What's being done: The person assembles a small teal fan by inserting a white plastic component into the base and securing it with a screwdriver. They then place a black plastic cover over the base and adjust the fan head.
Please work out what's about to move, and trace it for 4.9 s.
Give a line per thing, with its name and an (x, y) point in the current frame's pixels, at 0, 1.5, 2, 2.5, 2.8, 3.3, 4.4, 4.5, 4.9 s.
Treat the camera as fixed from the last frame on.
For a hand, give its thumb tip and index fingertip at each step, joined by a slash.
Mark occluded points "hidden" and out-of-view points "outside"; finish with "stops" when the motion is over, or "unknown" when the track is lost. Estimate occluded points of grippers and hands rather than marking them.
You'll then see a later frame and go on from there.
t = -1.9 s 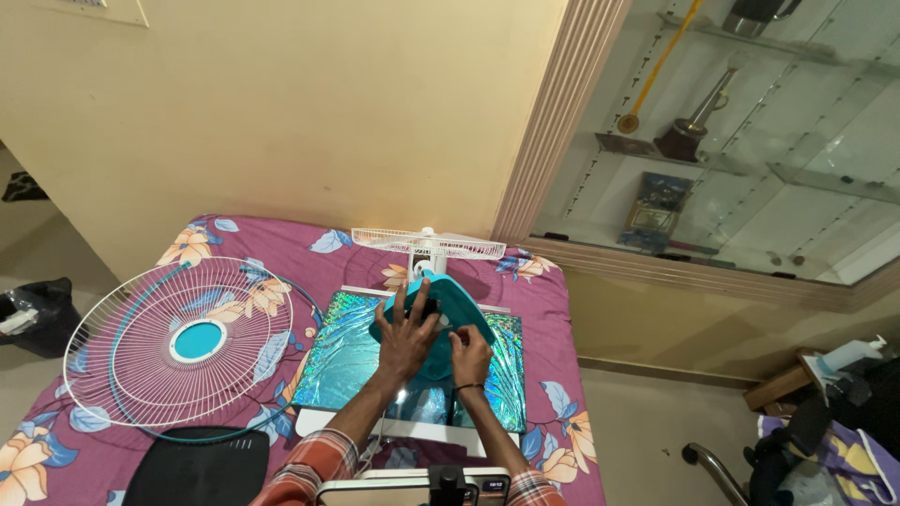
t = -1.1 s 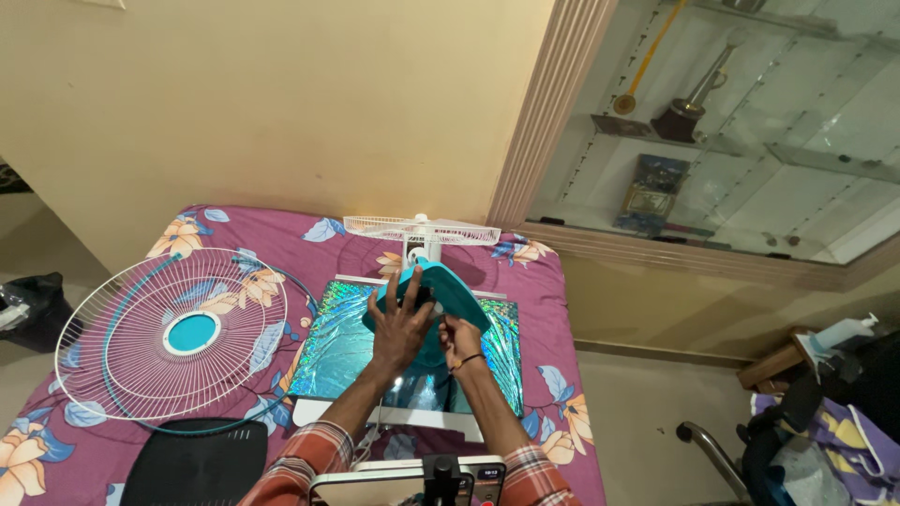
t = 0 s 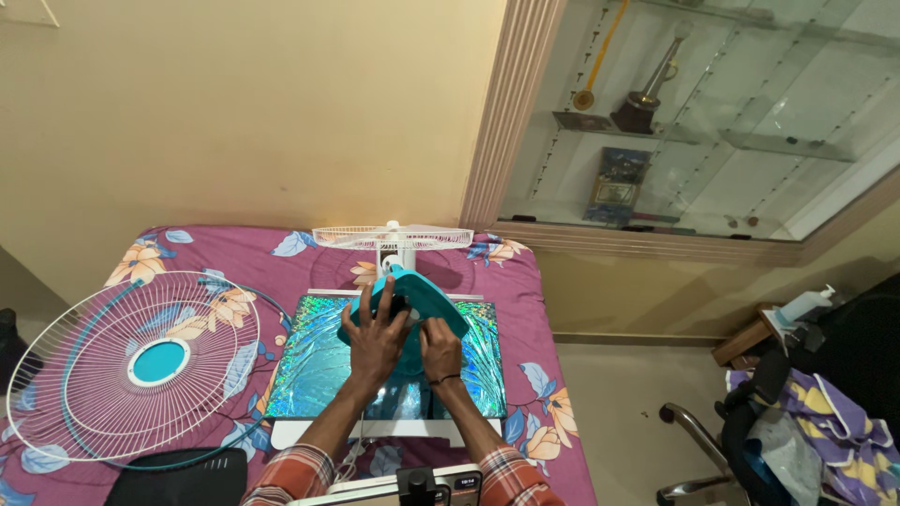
small metal socket wrench: (419, 319) (415, 320) (417, 321) (419, 321) (421, 321) (421, 320) (462, 361) (477, 362) (532, 419)
left hand: (411, 322)/(406, 311) (407, 323)/(402, 310) (410, 327)/(404, 312) (408, 323)/(403, 308) (408, 323)/(404, 303) (410, 321)/(404, 311) (413, 333)/(410, 309) (417, 329)/(415, 310) (485, 367)/(487, 349)
right hand: (421, 327)/(424, 326) (424, 322)/(425, 324) (427, 321)/(421, 331) (424, 329)/(422, 331) (423, 323)/(426, 326) (425, 321)/(424, 323) (472, 357)/(464, 355) (493, 366)/(486, 362) (533, 410)/(525, 407)

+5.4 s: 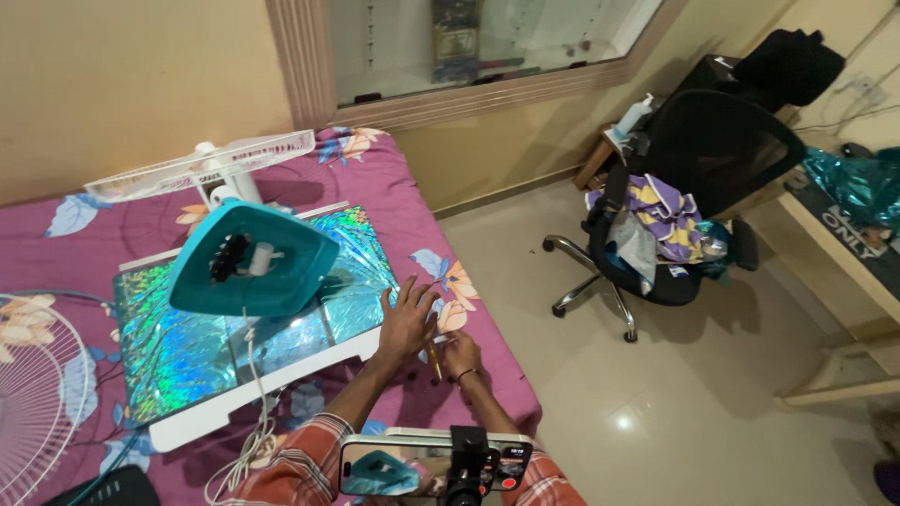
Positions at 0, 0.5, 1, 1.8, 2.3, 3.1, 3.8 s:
small metal socket wrench: (442, 339) (437, 350) (431, 362) stops
yellow-handled screwdriver: (435, 361) (434, 349) (442, 313) (339, 278) (323, 276) (303, 293) (266, 295)
left hand: (433, 317)/(435, 296) (415, 309)/(414, 283) (394, 293)/(392, 267) (229, 253)/(171, 197) (244, 239)/(215, 203) (227, 283)/(207, 202) (222, 264)/(209, 238)
right hand: (452, 341)/(444, 335) (438, 361)/(433, 356) (440, 315)/(438, 305) (338, 285)/(339, 269) (328, 285)/(325, 274) (307, 299)/(305, 286) (269, 301)/(265, 305)

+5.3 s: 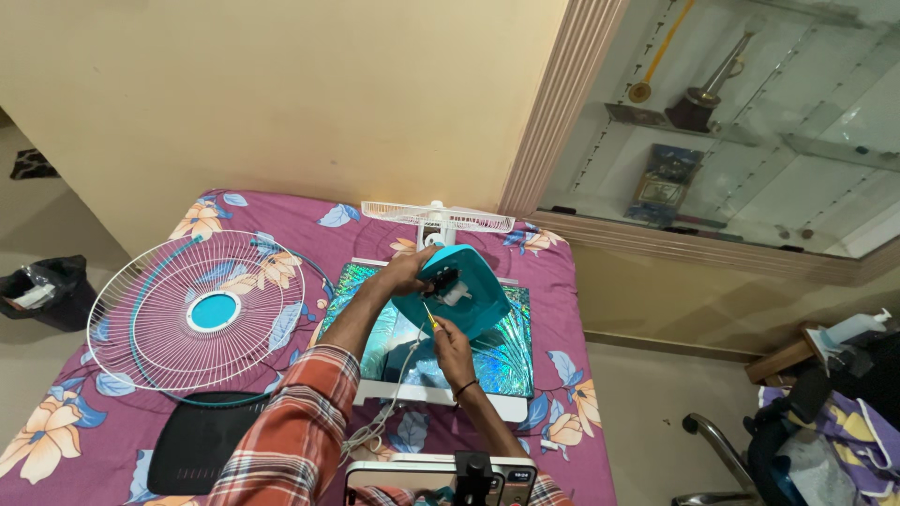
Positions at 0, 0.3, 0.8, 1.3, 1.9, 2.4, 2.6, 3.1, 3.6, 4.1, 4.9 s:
left hand: (430, 291)/(443, 248) (429, 292)/(443, 249) (428, 293)/(441, 248) (429, 293)/(440, 248) (425, 295)/(437, 249) (428, 286)/(427, 262) (426, 288)/(427, 265) stops

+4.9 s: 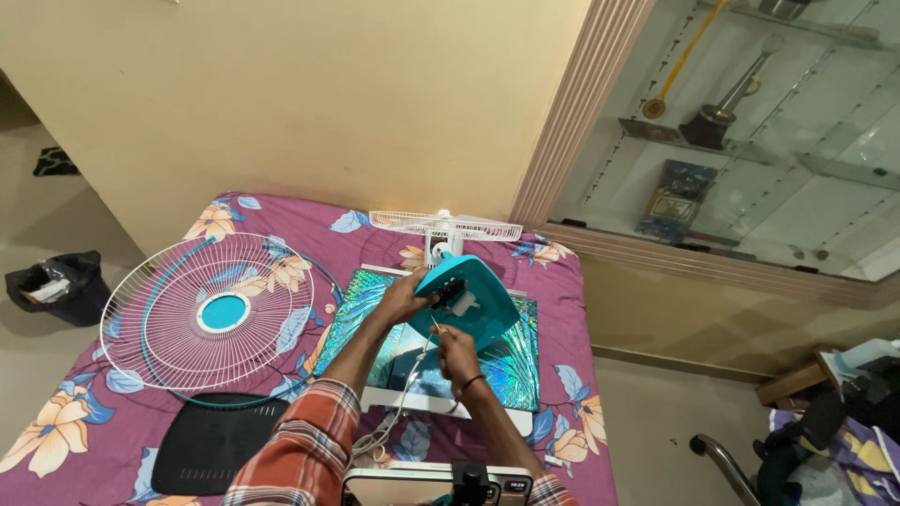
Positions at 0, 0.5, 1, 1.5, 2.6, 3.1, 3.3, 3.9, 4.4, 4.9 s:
yellow-handled screwdriver: (436, 326) (457, 328) (441, 327) (442, 326) (438, 325) (439, 325) (440, 325) (438, 335) (442, 328) (441, 325)
right hand: (444, 329)/(431, 330) (460, 332)/(461, 329) (446, 346)/(448, 326) (449, 348)/(447, 325) (449, 354)/(444, 325) (453, 353)/(444, 323) (448, 348)/(446, 327) (447, 336)/(433, 336) (445, 346)/(446, 326) (448, 345)/(446, 324)

